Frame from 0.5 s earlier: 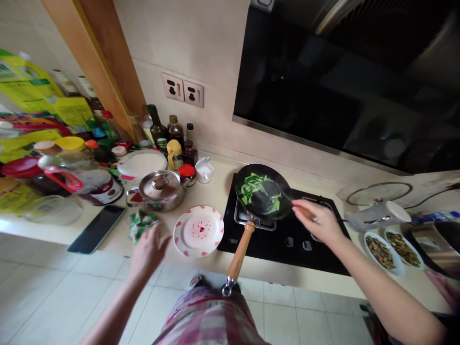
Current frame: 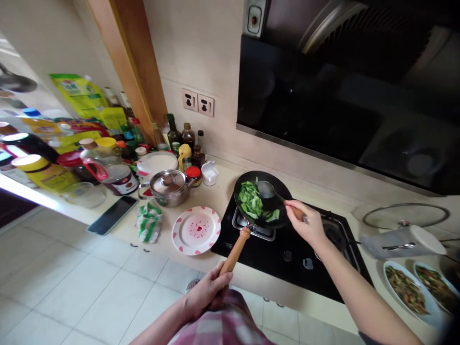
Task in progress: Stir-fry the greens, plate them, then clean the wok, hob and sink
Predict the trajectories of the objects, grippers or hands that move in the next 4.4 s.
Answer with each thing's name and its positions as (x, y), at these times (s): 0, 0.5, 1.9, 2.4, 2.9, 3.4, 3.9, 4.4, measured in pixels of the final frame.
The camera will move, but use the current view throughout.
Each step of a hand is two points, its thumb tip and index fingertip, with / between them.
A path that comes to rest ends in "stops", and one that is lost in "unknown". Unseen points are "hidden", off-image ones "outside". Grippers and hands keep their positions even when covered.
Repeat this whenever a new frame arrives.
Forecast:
metal spatula with wooden handle: (285, 201) hidden (273, 225) (290, 204) (282, 208) (286, 217) (295, 200) (274, 193)
left hand: (233, 272)/(232, 272) (235, 279)/(235, 274) (233, 293)/(231, 263) unknown

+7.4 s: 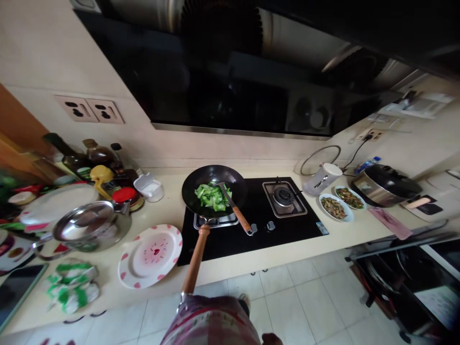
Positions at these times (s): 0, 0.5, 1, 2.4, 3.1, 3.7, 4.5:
white plate with pink hearts: (151, 256) (151, 256) (151, 256) (152, 261) (143, 266) (150, 263) (156, 254)
metal spatula with wooden handle: (234, 207) (234, 207) (234, 207) (248, 179) (218, 177) (250, 185) (265, 192)

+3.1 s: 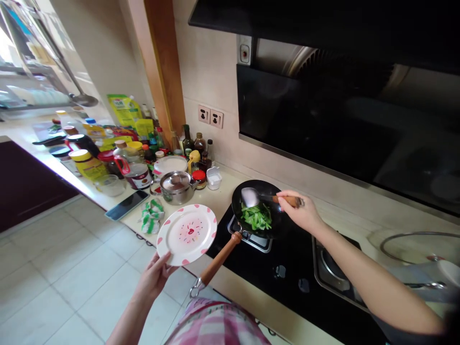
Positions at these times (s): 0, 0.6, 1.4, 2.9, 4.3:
white plate with pink hearts: (187, 234) (191, 235) (198, 231) (199, 225) (260, 203)
metal spatula with wooden handle: (272, 198) (302, 224) (317, 243) (286, 222) (318, 192)
stir-fried leafy greens: (256, 217) (254, 214) (257, 213) (255, 201) (265, 197)
left hand: (172, 255)/(170, 244) (176, 253)/(174, 240) (183, 248)/(181, 235) (184, 240)/(178, 225) (248, 208)/(244, 197)
right hand: (279, 200)/(275, 199) (315, 235)/(311, 229) (330, 259)/(329, 252) (299, 224)/(296, 223) (338, 181)/(330, 184)

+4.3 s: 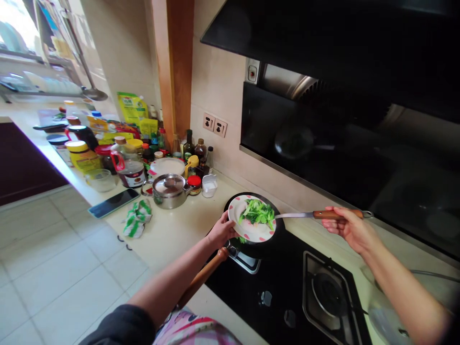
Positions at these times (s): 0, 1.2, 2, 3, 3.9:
white plate with pink hearts: (252, 218) (243, 218) (216, 223) (200, 227) (236, 221)
metal spatula with wooden handle: (312, 215) (291, 251) (294, 226) (270, 241) (321, 230)
stir-fried leafy greens: (258, 213) (245, 217) (217, 220) (202, 225) (240, 219)
left hand: (238, 223)/(236, 210) (231, 225)/(227, 212) (201, 234)/(197, 218) (183, 241)/(179, 224) (224, 229)/(220, 215)
right hand: (332, 207)/(325, 208) (322, 288)/(297, 273) (297, 227)/(295, 226) (280, 245)/(278, 244) (346, 232)/(341, 233)

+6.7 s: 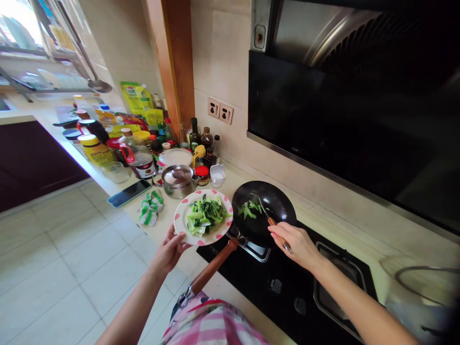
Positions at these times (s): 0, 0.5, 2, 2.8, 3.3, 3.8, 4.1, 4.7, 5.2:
white plate with pink hearts: (203, 217) (201, 219) (190, 224) (182, 225) (185, 231) stops
metal spatula with wooden handle: (270, 219) (304, 208) (262, 215) (193, 238) (216, 236) (272, 220) (281, 259) (301, 258) (247, 228)
black wok with wooden handle: (264, 214) (264, 214) (264, 214) (264, 214) (264, 214) (263, 212) (265, 212) (260, 215) (214, 210)
stir-fried leafy greens: (206, 215) (203, 216) (192, 221) (185, 226) (187, 230) stops
left hand: (187, 233)/(183, 216) (184, 237)/(181, 220) (177, 240)/(173, 225) (171, 237)/(172, 226) (173, 246)/(173, 244) (229, 250)/(231, 260) (233, 254)/(230, 263) (236, 282)/(229, 275) (183, 306)/(174, 301)
right hand: (277, 233)/(269, 228) (316, 202)/(315, 202) (278, 212)/(277, 209) (207, 257)/(191, 249) (229, 255)/(225, 247) (275, 237)/(274, 232) (299, 295)/(288, 286) (311, 275)/(313, 271) (256, 241)/(255, 234)

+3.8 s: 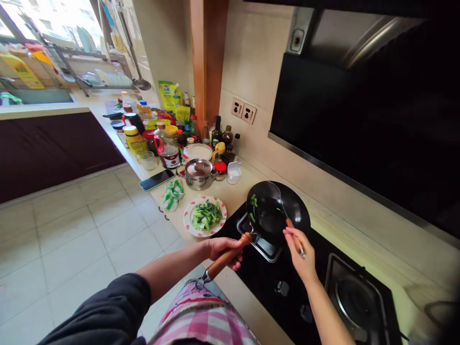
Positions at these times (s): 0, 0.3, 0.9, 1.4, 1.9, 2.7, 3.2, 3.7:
metal spatula with wooden handle: (288, 220) (294, 260) (315, 263) (261, 225) (229, 224) (238, 231) (242, 237) (217, 199)
black wok with wooden handle: (277, 213) (279, 214) (274, 215) (230, 204) (189, 189) (183, 185) stops
left hand: (242, 243)/(243, 253) (246, 247)/(242, 256) (248, 273)/(241, 266) (200, 283)/(192, 278) (166, 266)/(159, 263) (165, 260)/(159, 257) (169, 261)/(169, 250) (168, 266)/(164, 261)
right hand: (290, 237)/(288, 233) (311, 298)/(300, 287) (325, 281)/(327, 278) (270, 238)/(269, 232) (240, 235)/(237, 228) (244, 240)/(243, 233) (249, 251)/(249, 243) (225, 214)/(224, 205)

